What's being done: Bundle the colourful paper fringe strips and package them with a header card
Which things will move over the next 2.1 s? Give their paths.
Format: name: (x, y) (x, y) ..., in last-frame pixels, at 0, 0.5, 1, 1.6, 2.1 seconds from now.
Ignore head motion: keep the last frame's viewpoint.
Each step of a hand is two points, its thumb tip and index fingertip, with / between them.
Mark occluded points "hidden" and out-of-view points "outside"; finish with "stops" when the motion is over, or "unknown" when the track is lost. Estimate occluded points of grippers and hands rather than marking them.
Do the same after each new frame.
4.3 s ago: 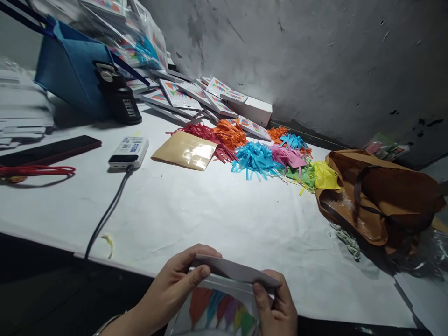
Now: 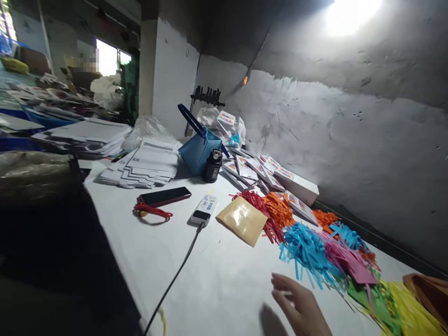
tan glossy flat packet: (242, 220) (236, 229) (266, 278) outside outside
right hand: (266, 277)/(264, 265) (237, 197)/(241, 193) (309, 279)/(309, 260) outside/(311, 318) outside

